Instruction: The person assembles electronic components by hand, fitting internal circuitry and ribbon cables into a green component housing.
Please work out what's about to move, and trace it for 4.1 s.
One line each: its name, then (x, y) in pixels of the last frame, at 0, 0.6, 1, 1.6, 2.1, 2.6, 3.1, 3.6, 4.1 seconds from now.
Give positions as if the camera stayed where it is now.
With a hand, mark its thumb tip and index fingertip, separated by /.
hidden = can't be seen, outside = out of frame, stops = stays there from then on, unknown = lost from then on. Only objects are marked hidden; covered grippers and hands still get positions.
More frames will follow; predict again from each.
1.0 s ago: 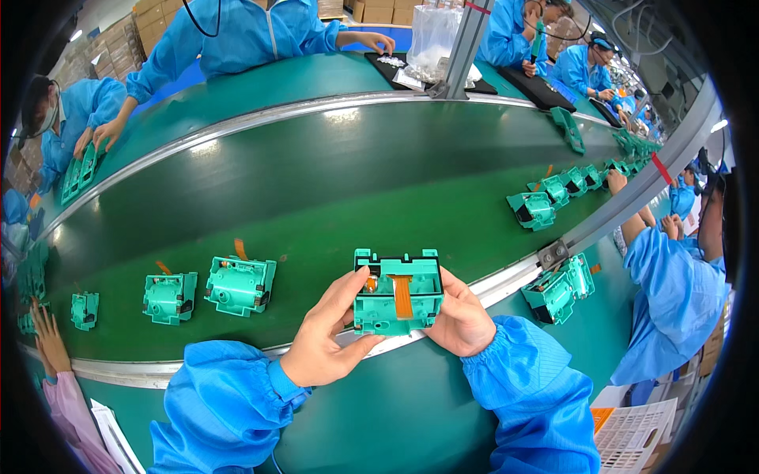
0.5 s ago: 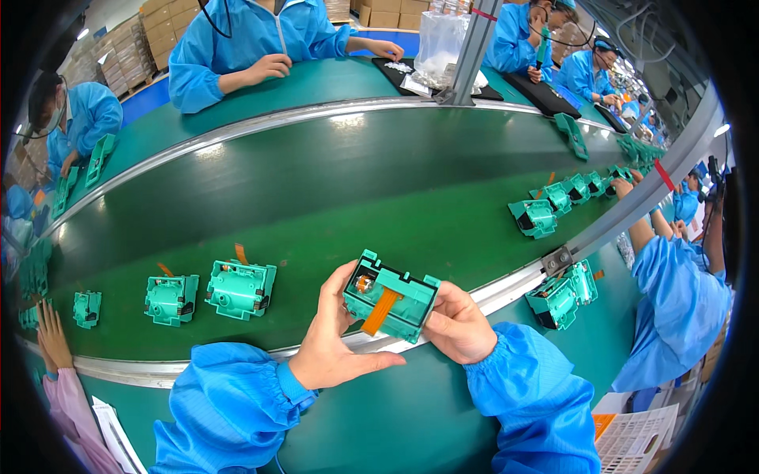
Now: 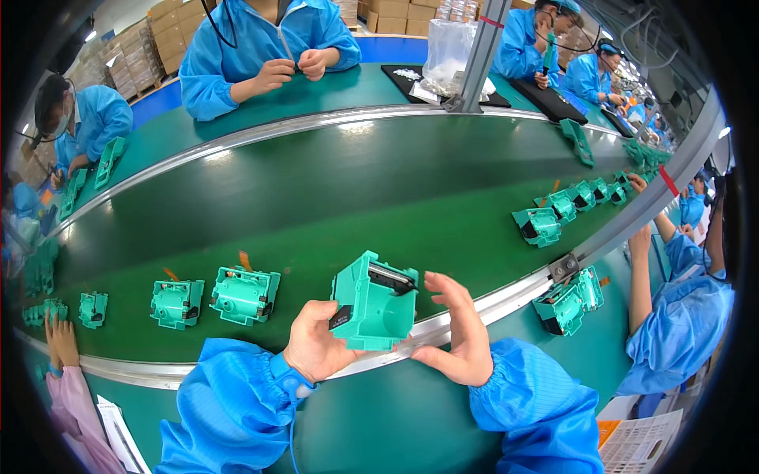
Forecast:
green housing with ribbon cable: (376, 302) (368, 291) (350, 291) (337, 276) (323, 283) stops
green housing with ribbon cable: (537, 226) (537, 226) (537, 226) (537, 226) (525, 231) (514, 241) (418, 312) (417, 310) (418, 300)
left hand: (329, 298)/(378, 284) (370, 314)/(354, 266) (375, 315)/(343, 257) (357, 308)/(359, 280) (383, 328)/(394, 301) (390, 330)/(397, 300) (408, 344)/(387, 267) (391, 333)/(385, 266) (390, 329)/(382, 265)
right hand: (410, 354)/(434, 279) (408, 340)/(421, 288) (410, 338)/(412, 304) (436, 303)/(445, 272) (494, 266)/(509, 226) (500, 263)/(491, 236) (420, 359)/(411, 353) (419, 348)/(443, 271) (449, 304)/(444, 258)

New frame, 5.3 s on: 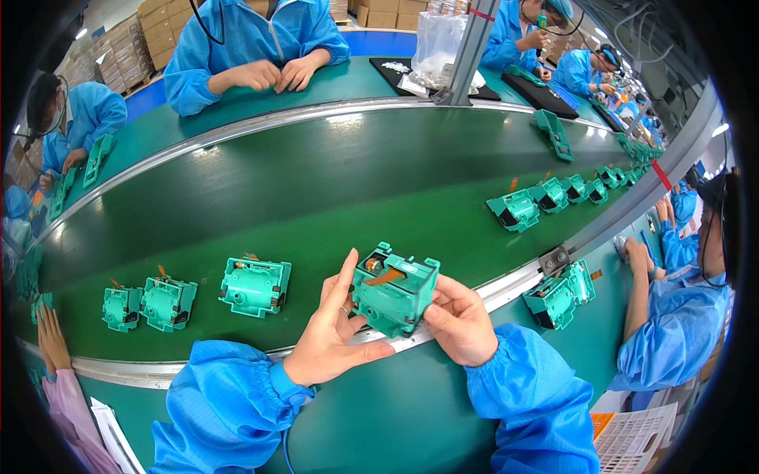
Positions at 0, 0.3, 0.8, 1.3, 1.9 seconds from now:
green housing with ribbon cable: (394, 290) (387, 301) (367, 295) (338, 282) (317, 271)
left hand: (390, 345)/(359, 256) (379, 330)/(365, 266) (315, 291)/(372, 284) (362, 304)/(329, 257) (336, 303)/(353, 276)
right hand: (429, 311)/(415, 270) (416, 332)/(418, 284) (419, 321)/(418, 294) (418, 315)/(415, 296) (463, 258)/(488, 225)

